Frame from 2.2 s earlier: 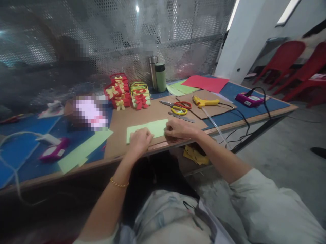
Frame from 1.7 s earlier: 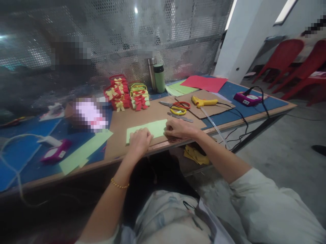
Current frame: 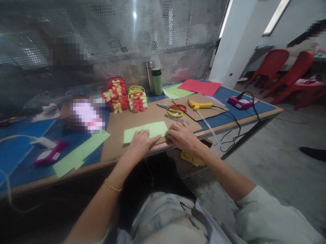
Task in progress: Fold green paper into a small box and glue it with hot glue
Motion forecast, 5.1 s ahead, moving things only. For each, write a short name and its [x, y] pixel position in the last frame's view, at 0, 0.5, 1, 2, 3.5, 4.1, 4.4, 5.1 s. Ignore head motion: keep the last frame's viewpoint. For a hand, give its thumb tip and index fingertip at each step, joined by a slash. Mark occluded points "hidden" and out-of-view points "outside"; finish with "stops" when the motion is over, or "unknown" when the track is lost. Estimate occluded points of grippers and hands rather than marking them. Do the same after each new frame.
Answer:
left hand: [153, 140]/[159, 137] [156, 141]/[159, 139] [139, 139]/[145, 133] [135, 140]/[133, 147] [124, 144]/[124, 147] [122, 155]/[130, 145] [126, 152]/[130, 144] [133, 154]/[143, 141]
right hand: [168, 135]/[167, 137] [163, 142]/[165, 139] [156, 146]/[163, 144] [157, 146]/[163, 145] [158, 145]/[163, 144] [157, 145]/[163, 145] [157, 145]/[163, 145] [153, 153]/[153, 142]

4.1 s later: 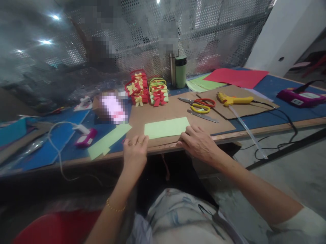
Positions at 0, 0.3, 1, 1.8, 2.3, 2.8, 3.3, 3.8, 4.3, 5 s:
left hand: [142, 146]/[149, 137] [146, 145]/[149, 137] [152, 147]/[162, 135] [153, 147]/[162, 134] [152, 147]/[163, 134] [152, 147]/[163, 134] [152, 148]/[163, 135] [155, 149]/[161, 136] [146, 153]/[148, 142] [161, 146]/[152, 141]
right hand: [177, 141]/[183, 141] [177, 141]/[183, 141] [172, 149]/[173, 137] [172, 150]/[170, 137] [176, 148]/[176, 136] [179, 142]/[181, 135] [183, 131]/[185, 136] [169, 147]/[168, 140] [166, 147]/[167, 140] [166, 146]/[168, 139]

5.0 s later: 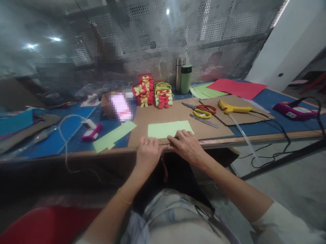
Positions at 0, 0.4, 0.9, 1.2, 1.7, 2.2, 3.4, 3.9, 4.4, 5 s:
left hand: [164, 145]/[155, 140] [163, 151]/[161, 136] [164, 153]/[168, 135] [164, 151]/[168, 135] [164, 152]/[168, 135] [164, 151]/[167, 135] [164, 151]/[163, 136] [164, 150]/[163, 135] [165, 151]/[168, 136] [177, 150]/[178, 137]
right hand: [168, 146]/[170, 140] [170, 145]/[172, 140] [171, 148]/[174, 140] [183, 144]/[188, 139] [171, 149]/[175, 138] [179, 142]/[184, 131] [172, 150]/[170, 138] [189, 145]/[189, 136] [185, 142]/[184, 137] [186, 143]/[182, 141]

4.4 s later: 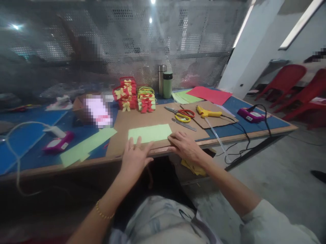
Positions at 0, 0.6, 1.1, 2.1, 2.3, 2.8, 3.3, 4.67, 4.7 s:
left hand: [148, 157]/[151, 141] [161, 156]/[161, 143] [161, 154]/[159, 144] [157, 153]/[161, 146] [158, 153]/[160, 146] [159, 153]/[162, 145] stops
right hand: [167, 147]/[167, 142] [168, 148]/[165, 146] [169, 149]/[166, 149] [166, 138]/[170, 143] [165, 137]/[169, 140] stops

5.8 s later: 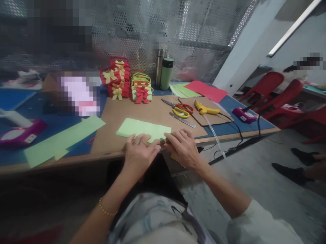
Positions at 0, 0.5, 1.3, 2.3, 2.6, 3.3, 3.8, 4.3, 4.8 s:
left hand: [157, 147]/[159, 141] [156, 147]/[158, 141] [156, 147]/[158, 141] [156, 136]/[154, 139] [155, 137]/[153, 141] [150, 139]/[153, 141] [157, 147]/[156, 146] stops
right hand: [166, 142]/[163, 138] [162, 140]/[167, 141] [171, 136]/[173, 136] [162, 138]/[166, 139] [163, 138]/[165, 139] [162, 138]/[166, 140] [163, 138]/[165, 138] [164, 138]/[167, 140] [163, 137]/[167, 140]

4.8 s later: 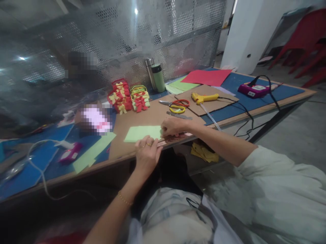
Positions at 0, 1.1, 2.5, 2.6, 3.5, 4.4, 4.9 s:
folded light green paper: [144, 134] [146, 134] [152, 133] [151, 132] [150, 134] [153, 132] [153, 132]
left hand: [159, 146]/[160, 140] [160, 148]/[159, 140] [154, 152]/[153, 145] [152, 152]/[152, 146] [142, 143]/[145, 147] [145, 139]/[146, 142] [145, 139]/[146, 142]
right hand: [162, 136]/[168, 138] [163, 147]/[168, 141] [163, 148]/[161, 132] [156, 156]/[152, 142] [154, 153]/[150, 148] stops

